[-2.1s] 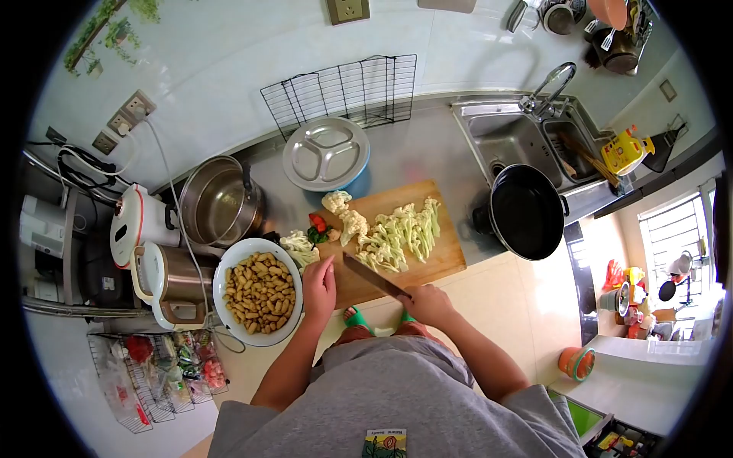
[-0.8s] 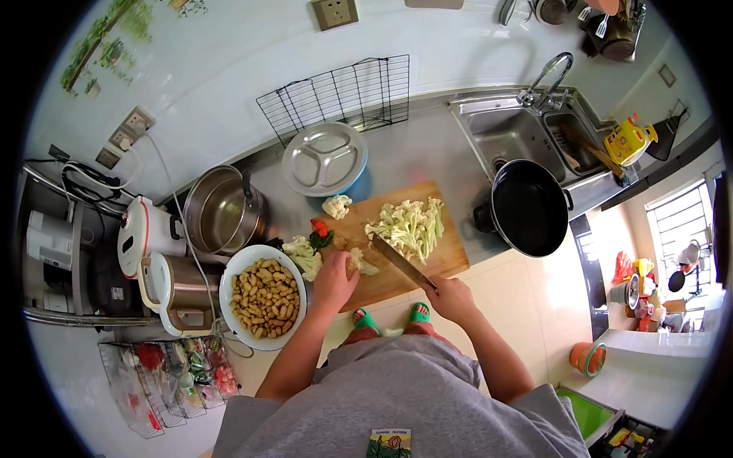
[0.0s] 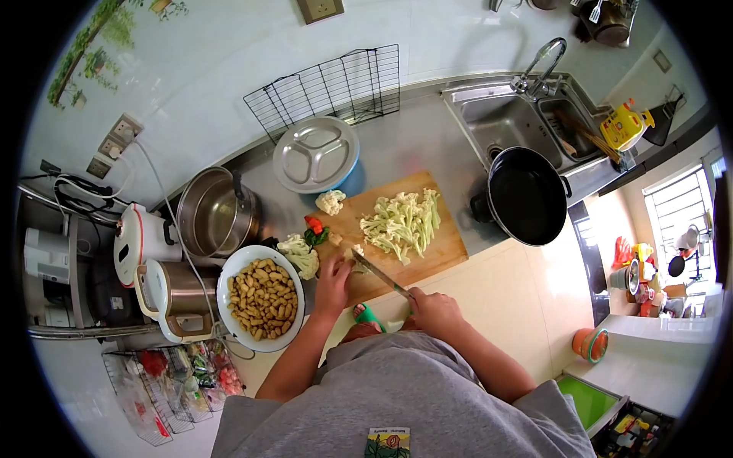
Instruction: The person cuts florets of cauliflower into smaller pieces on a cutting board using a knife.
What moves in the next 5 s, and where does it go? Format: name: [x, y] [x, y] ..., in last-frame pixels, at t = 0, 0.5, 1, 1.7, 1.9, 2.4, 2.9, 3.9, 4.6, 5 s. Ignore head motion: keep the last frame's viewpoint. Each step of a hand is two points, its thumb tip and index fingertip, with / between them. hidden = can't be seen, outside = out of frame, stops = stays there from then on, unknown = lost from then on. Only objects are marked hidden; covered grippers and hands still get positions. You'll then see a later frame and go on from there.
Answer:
kitchen cleaver: [381, 275] [373, 272] [391, 265] [402, 271] [395, 271] [391, 269] [398, 268] [395, 276] stops
left hand: [347, 273]/[351, 261] [345, 273]/[349, 265] [341, 271]/[342, 256] [360, 267]/[365, 257] [363, 268]/[367, 257] [360, 269]/[366, 261] [358, 265]/[363, 259] [358, 267]/[361, 262] [358, 271]/[362, 266] [343, 271]/[344, 258]
right hand: [409, 302]/[414, 294] [403, 300]/[406, 294] [418, 295]/[421, 290] [426, 301]/[429, 297] [419, 302]/[424, 297] [424, 297]/[422, 288] [423, 291]/[427, 287] [422, 302]/[427, 297] [416, 291]/[422, 291] [421, 301]/[425, 300]

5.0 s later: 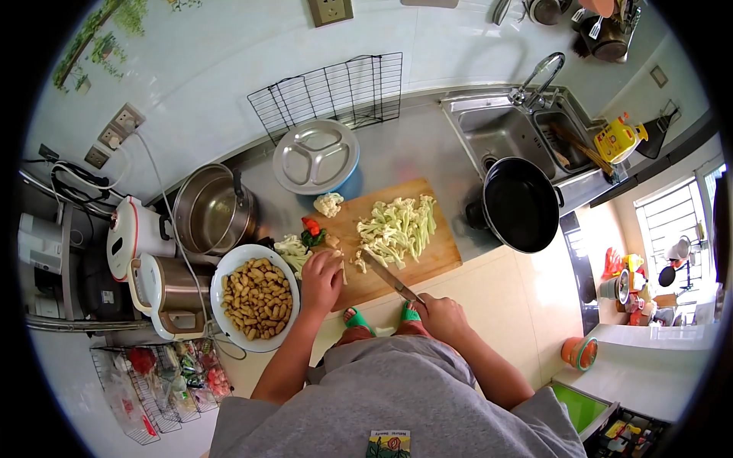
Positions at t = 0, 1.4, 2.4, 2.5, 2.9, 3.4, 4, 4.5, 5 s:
kitchen cleaver: [388, 276] [364, 270] [376, 275] [384, 272] [392, 254] [396, 274] [389, 266] [390, 277] [381, 278]
cauliflower floret: [342, 270] [344, 261] [358, 266] [362, 265] [369, 259] [368, 260] [368, 262] [365, 266] [362, 269]
left hand: [339, 273]/[341, 260] [336, 266]/[333, 257] [346, 273]/[343, 265] [347, 272]/[344, 264] [359, 267]/[357, 260] [359, 269]/[356, 261] [357, 272]/[355, 265] stops
right hand: [416, 304]/[420, 304] [388, 301]/[391, 296] [407, 312]/[407, 299] [413, 301]/[413, 294] [418, 282]/[421, 278] [423, 303]/[425, 300] [415, 299]/[416, 290] [424, 307]/[425, 301] [412, 304]/[411, 299]

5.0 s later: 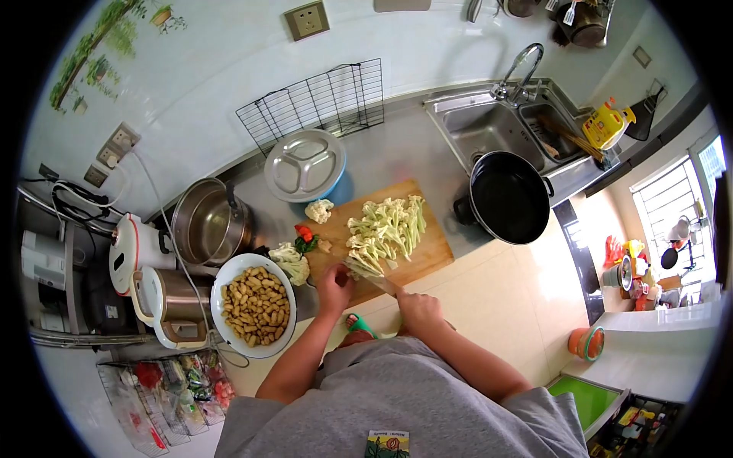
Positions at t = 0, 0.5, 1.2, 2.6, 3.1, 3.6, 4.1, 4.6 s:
right hand: [405, 303]/[404, 297] [413, 296]/[417, 293] [415, 312]/[415, 302] [407, 293]/[412, 292] [411, 300]/[418, 300] [416, 302]/[419, 299] [415, 304]/[418, 302] [409, 305]/[412, 301]

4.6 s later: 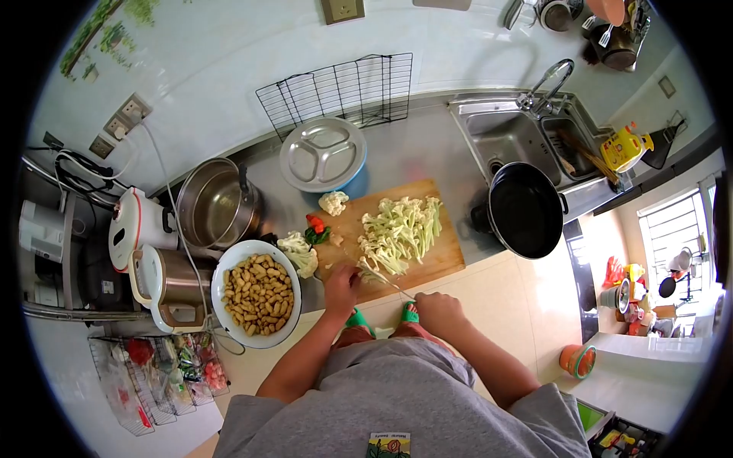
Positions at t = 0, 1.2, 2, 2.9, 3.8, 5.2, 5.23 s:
kitchen cleaver: [387, 282] [386, 276] [402, 272] [391, 266] [395, 274] stops
right hand: [418, 309]/[420, 305] [415, 300]/[422, 299] [429, 299]/[431, 297] [413, 295]/[417, 296] [418, 303]/[423, 304] [412, 306]/[416, 306] [412, 306]/[417, 306]

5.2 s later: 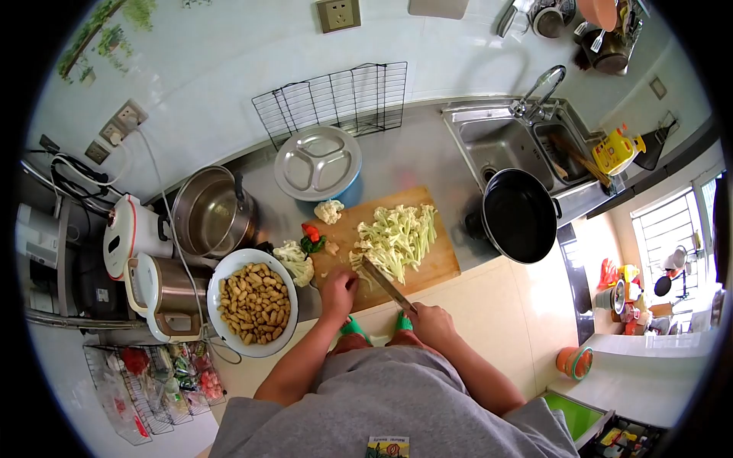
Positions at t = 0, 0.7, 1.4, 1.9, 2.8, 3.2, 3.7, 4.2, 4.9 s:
kitchen cleaver: [386, 283] [389, 287] [386, 288] [378, 290] [363, 292] [382, 259] [349, 283] [383, 256] [411, 251]
left hand: [355, 282]/[354, 277] [356, 283]/[351, 279] [356, 282]/[352, 281] [355, 285]/[352, 282] [333, 296]/[331, 292] [335, 302]/[333, 299] [333, 303]/[330, 299] [332, 290]/[334, 284] [349, 266]/[350, 260]
right hand: [409, 313]/[414, 313] [419, 313]/[424, 314] [417, 314]/[422, 315] [406, 320]/[412, 318] [392, 313]/[398, 314] [407, 286]/[413, 287] [379, 305]/[386, 307] [405, 284]/[410, 287] [433, 288]/[434, 290]

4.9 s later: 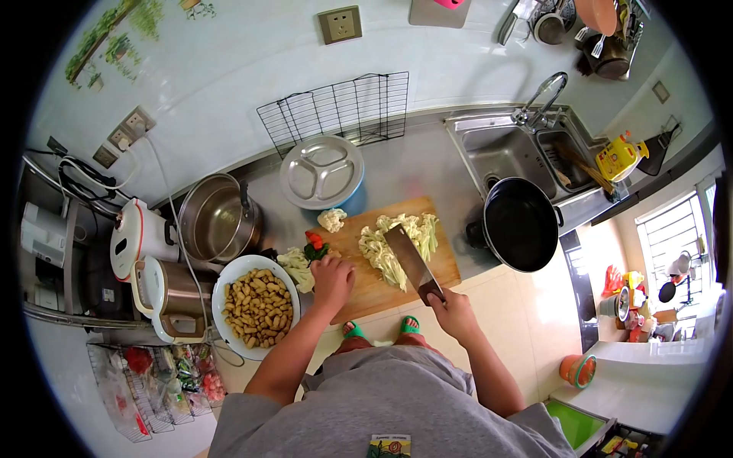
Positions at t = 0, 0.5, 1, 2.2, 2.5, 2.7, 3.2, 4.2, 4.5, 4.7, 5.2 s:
kitchen cleaver: [411, 260] [431, 275] [410, 296] [394, 268] [400, 292] [395, 297] [385, 295] [396, 288] [395, 288] [393, 289] [393, 283]
cauliflower floret: [332, 219] [332, 219] [332, 218] [359, 278] [360, 280] [361, 279] [360, 277] [365, 274] stops
left hand: [351, 273]/[352, 268] [358, 236]/[351, 222] [340, 224]/[317, 213] [356, 292]/[353, 267] [356, 293]/[355, 272] [355, 289]/[350, 273] [356, 288]/[349, 271] [356, 287]/[351, 275] [366, 288]/[361, 277] [365, 289]/[360, 277] [360, 289]/[353, 278]
right hand: [432, 296]/[433, 298] [448, 311]/[450, 312] [433, 323]/[434, 321] [419, 292]/[424, 293] [426, 317]/[428, 316] [425, 327]/[426, 323] [415, 328]/[416, 325] [417, 320]/[422, 319] [416, 325]/[421, 321] [415, 331]/[420, 325] [417, 320]/[419, 316]

